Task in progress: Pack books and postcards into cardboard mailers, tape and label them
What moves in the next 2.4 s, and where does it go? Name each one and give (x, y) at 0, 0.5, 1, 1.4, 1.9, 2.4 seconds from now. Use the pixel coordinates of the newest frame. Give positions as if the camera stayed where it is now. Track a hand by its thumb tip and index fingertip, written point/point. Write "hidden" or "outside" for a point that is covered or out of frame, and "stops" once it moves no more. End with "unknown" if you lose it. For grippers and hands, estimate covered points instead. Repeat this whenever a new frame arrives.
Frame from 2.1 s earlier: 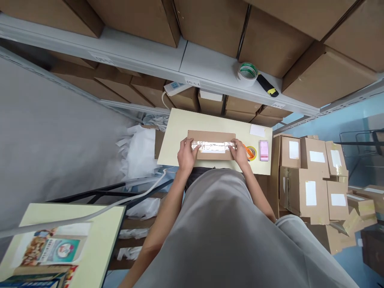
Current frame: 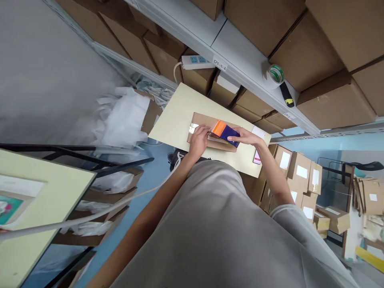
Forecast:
orange and blue tape dispenser: (226, 133) (220, 133) (218, 133) (214, 130) (212, 128) (216, 128)
left hand: (207, 133)/(214, 130) (207, 125)/(212, 133) (212, 129)/(208, 132) (184, 123)/(183, 124) (188, 127)/(189, 127) (199, 128)/(196, 128)
right hand: (227, 139)/(228, 139) (225, 141)/(225, 140) (223, 141)/(227, 140) (219, 139)/(223, 140) (217, 136)/(223, 138) (218, 136)/(224, 139)

